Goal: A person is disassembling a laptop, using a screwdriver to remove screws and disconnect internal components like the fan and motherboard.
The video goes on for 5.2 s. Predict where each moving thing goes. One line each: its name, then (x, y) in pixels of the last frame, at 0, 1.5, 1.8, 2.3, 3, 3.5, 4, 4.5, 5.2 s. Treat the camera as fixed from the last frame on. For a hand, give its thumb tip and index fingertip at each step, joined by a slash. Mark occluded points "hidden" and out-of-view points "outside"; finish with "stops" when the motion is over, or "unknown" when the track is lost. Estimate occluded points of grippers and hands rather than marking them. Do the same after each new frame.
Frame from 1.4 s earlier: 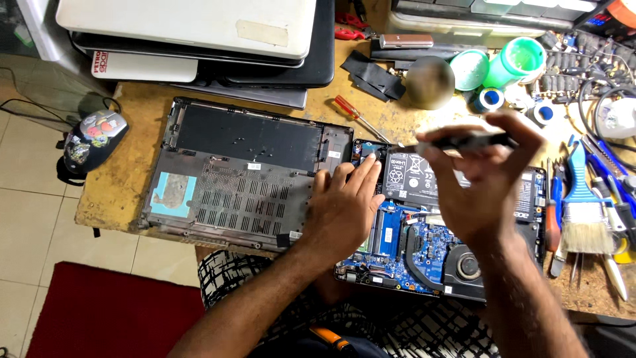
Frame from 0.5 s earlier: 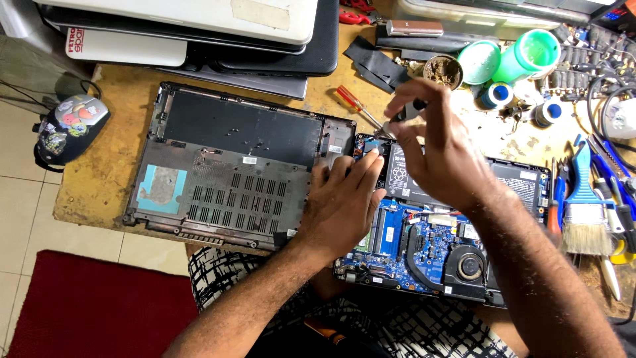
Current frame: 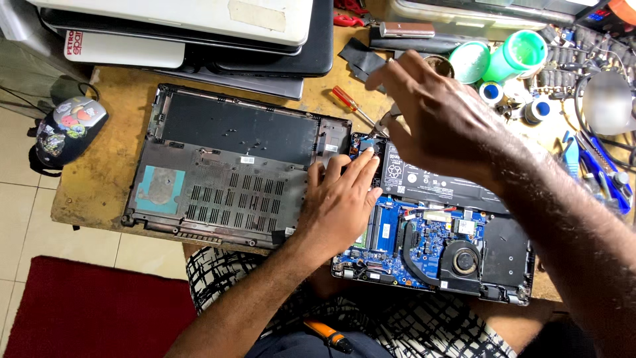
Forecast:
black and silver precision screwdriver: (394, 113) (391, 113) (393, 116) (406, 116) (428, 117) (535, 241) (561, 264) (596, 274) outside
left hand: (380, 190)/(375, 156) (250, 153)/(248, 144) (254, 150)/(256, 153) (286, 171)/(289, 172) (338, 191)/(340, 208) (402, 209)/(400, 211) (438, 222)/(431, 225) (465, 230)/(460, 234) (525, 235)/(528, 207)
right hand: (391, 119)/(377, 89) (386, 120)/(367, 81) (376, 114)/(387, 92) (382, 120)/(378, 92) (399, 131)/(430, 89) (521, 240)/(576, 243) (550, 267)/(617, 281) (585, 287)/outside outside

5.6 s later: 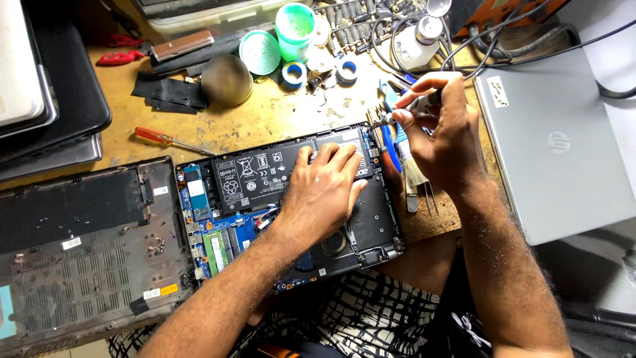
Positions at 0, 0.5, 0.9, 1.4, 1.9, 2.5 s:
black and silver precision screwdriver: (417, 106) (400, 106) (389, 107) hidden hidden (387, 105)
left hand: (364, 185)/(360, 160) (366, 181)/(356, 163) (376, 178)/(370, 145) (369, 182)/(368, 151) (278, 223)/(282, 199) (205, 267)/(212, 250)
right hand: (396, 110)/(417, 92) (379, 111)/(392, 96) (385, 98)/(384, 93) (366, 99)/(393, 101) (375, 104)/(380, 92) (381, 110)/(389, 103)

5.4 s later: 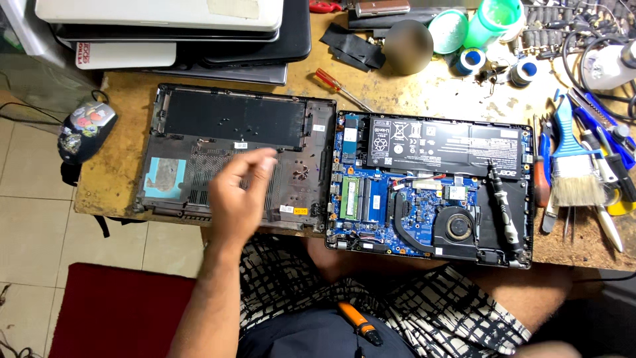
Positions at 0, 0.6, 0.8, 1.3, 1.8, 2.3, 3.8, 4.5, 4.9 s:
black and silver precision screwdriver: (502, 204) (509, 204) (500, 234) (451, 237) (452, 241) (490, 255) (502, 271) (512, 295) (491, 296)
left hand: (265, 160)/(270, 153) (214, 123)/(215, 127) (270, 154)/(269, 155) (378, 218)/(373, 201) (380, 223)/(375, 208) (400, 239)/(401, 222) (406, 255)/(424, 259) (411, 252)/(421, 249) (411, 250)/(419, 247)
right hand: (513, 350)/(485, 310) (510, 223)/(519, 214) (494, 241)/(504, 228) (468, 247)/(476, 242) (469, 251)/(478, 248) (487, 267)/(536, 256) (494, 276)/(527, 265) (507, 302)/(557, 306) (489, 305)/(528, 329)

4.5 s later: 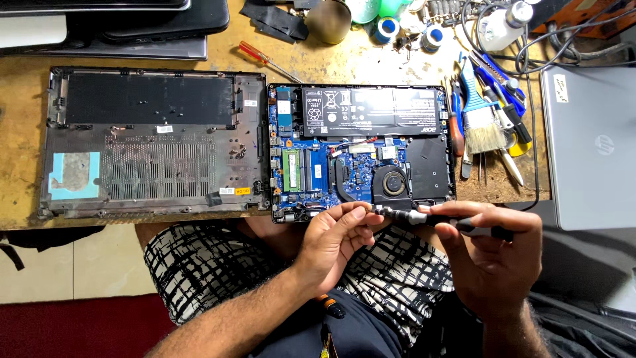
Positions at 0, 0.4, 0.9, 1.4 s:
black and silver precision screwdriver: (447, 222) (431, 228) (441, 223) (409, 216)
left hand: (362, 211)/(370, 208) (361, 210)/(369, 207) (360, 215)/(373, 211) (357, 210)/(375, 221)
right hand: (444, 231)/(482, 225) (431, 239)/(463, 252) (431, 230)/(469, 228) (401, 225)/(412, 218)

